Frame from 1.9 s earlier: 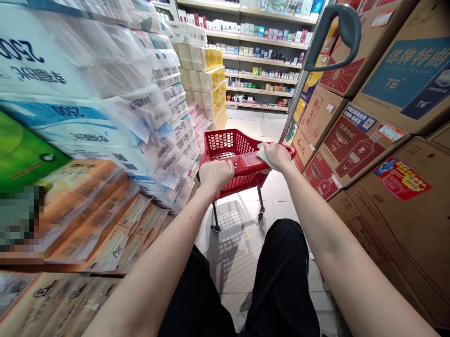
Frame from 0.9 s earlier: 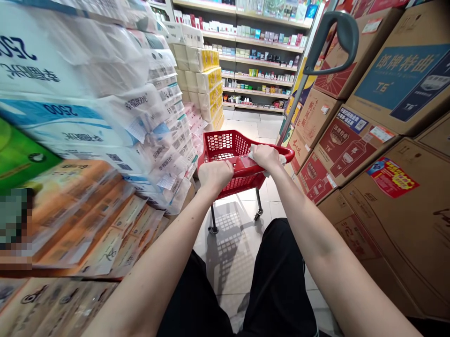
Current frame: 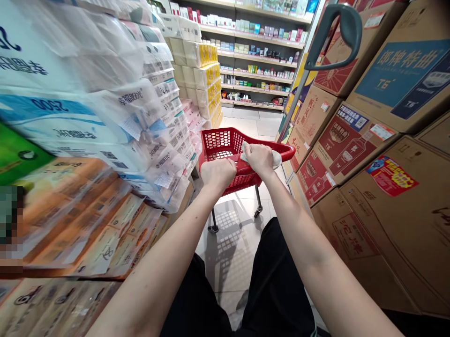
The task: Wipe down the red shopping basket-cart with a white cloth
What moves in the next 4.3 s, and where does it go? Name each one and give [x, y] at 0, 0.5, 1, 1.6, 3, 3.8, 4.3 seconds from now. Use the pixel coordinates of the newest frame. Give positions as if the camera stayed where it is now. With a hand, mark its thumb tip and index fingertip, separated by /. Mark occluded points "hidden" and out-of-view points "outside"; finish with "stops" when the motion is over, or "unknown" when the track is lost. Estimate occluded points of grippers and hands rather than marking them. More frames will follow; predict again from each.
white cloth: [247, 154] [250, 157] [246, 155] [256, 156] [271, 155] [274, 156] [275, 159]
right hand: [247, 145]/[249, 153] [244, 146]/[248, 152] [240, 151]/[245, 155] [254, 144]/[258, 151] [271, 144]/[273, 154] [278, 145]/[276, 153] [278, 151]/[276, 155]

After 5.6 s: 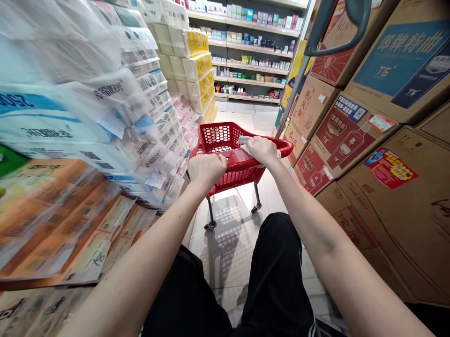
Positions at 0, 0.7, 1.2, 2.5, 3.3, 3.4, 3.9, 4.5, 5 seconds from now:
red shopping basket-cart: [231, 156] [231, 156] [233, 160] [239, 158] [240, 159] [240, 159] [238, 160] [240, 157] [241, 157]
white cloth: [246, 144] [238, 146] [231, 148] [243, 141] [239, 141] [240, 140] [234, 146] [246, 142] [255, 139]
left hand: [221, 155]/[214, 163] [221, 156]/[214, 164] [224, 156]/[216, 164] [231, 156]/[223, 164] stops
right hand: [250, 140]/[252, 146] [240, 141]/[244, 148] [229, 152]/[237, 152] [241, 142]/[246, 146] [241, 141]/[246, 145] [241, 141]/[246, 144] [240, 149]/[242, 147] [249, 140]/[249, 143] [257, 139]/[262, 141]

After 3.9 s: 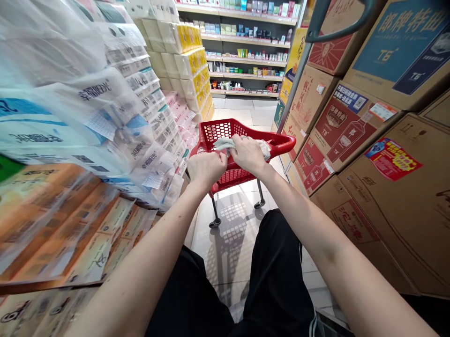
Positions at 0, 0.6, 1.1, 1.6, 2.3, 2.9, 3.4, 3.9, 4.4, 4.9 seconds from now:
white cloth: [226, 143] [240, 138] [248, 135] [242, 139] [229, 143] [253, 134] [247, 139] [232, 147] [256, 139] [239, 143]
right hand: [232, 146]/[235, 144] [243, 137]/[243, 139] [250, 135]/[256, 137] [245, 141]/[250, 141] [233, 146]/[236, 147] [257, 137]/[261, 137] [252, 146]/[254, 142] [237, 154]/[238, 146] [262, 146]/[262, 138] [248, 148]/[246, 140]

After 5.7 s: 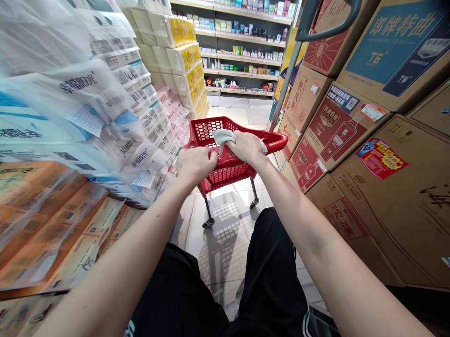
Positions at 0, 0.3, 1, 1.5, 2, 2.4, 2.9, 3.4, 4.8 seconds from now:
white cloth: [225, 138] [222, 140] [240, 144] [242, 146] [229, 159] [244, 147] [258, 138] [258, 139] [269, 138]
left hand: [215, 153]/[210, 158] [211, 154]/[211, 158] [224, 160]/[221, 165] [231, 166]/[223, 162] unknown
right hand: [229, 139]/[233, 140] [228, 142]/[233, 143] [247, 145]/[249, 144] [249, 145]/[251, 147] [233, 163]/[237, 164] [249, 141]/[251, 143] [262, 135]/[265, 137] [263, 136]/[266, 137] [272, 137]/[273, 138]

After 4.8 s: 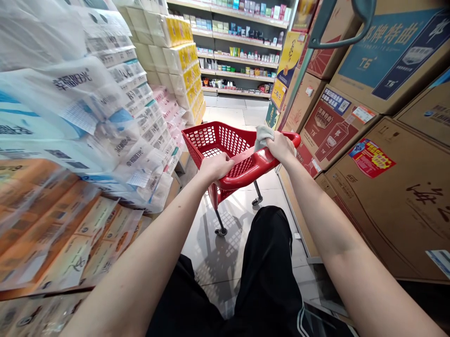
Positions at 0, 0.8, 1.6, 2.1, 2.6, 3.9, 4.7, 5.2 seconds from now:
white cloth: [264, 138] [243, 147] [256, 139] [255, 140] [245, 145] [238, 152] [237, 150] [244, 151]
right hand: [267, 137]/[268, 139] [248, 147]/[251, 147] [260, 137]/[262, 139] [259, 137]/[262, 138] [251, 147]/[253, 147] [244, 146]/[244, 146] [240, 148]/[242, 148] [247, 147]/[249, 149]

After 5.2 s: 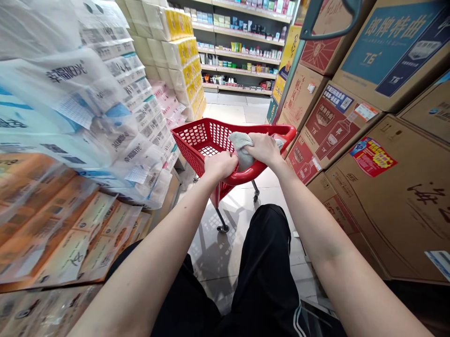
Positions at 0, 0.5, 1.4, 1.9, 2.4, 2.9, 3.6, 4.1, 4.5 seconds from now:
white cloth: [243, 148] [247, 149] [243, 155] [263, 156] [255, 154] [257, 155] [262, 153] [250, 155] [249, 156]
right hand: [245, 144]/[247, 146] [249, 145]/[251, 145] [248, 159]/[250, 159] [266, 165]/[269, 154] [261, 157]/[258, 156] [263, 162]/[259, 155] [265, 157]/[261, 151] [255, 158]/[254, 157] [254, 158]/[253, 157]

